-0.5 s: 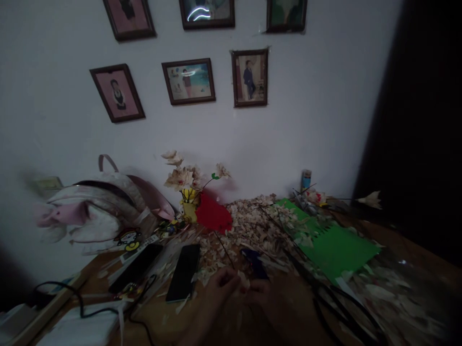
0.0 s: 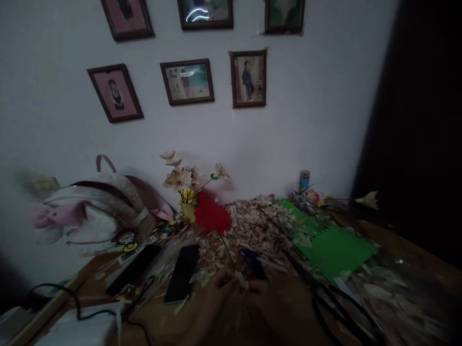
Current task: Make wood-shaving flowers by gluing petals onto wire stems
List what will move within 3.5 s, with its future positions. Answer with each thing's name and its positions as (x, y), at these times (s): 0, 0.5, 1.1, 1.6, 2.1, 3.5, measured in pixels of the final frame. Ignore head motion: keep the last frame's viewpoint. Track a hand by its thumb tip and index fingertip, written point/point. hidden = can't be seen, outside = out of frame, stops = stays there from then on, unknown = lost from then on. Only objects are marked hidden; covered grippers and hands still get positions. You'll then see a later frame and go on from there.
wire stem with wood-shaving flower: (235, 270) (235, 272) (239, 269) (243, 260) (244, 261) (237, 255)
left hand: (238, 277)/(234, 283) (240, 279)/(241, 290) (232, 269)/(234, 271) (241, 280)/(238, 283) (244, 281)/(237, 288) (245, 283)/(247, 293)
right hand: (246, 297)/(239, 299) (244, 297)/(240, 302) (243, 292)/(242, 297) (245, 281)/(243, 289) (244, 281)/(244, 289) unknown

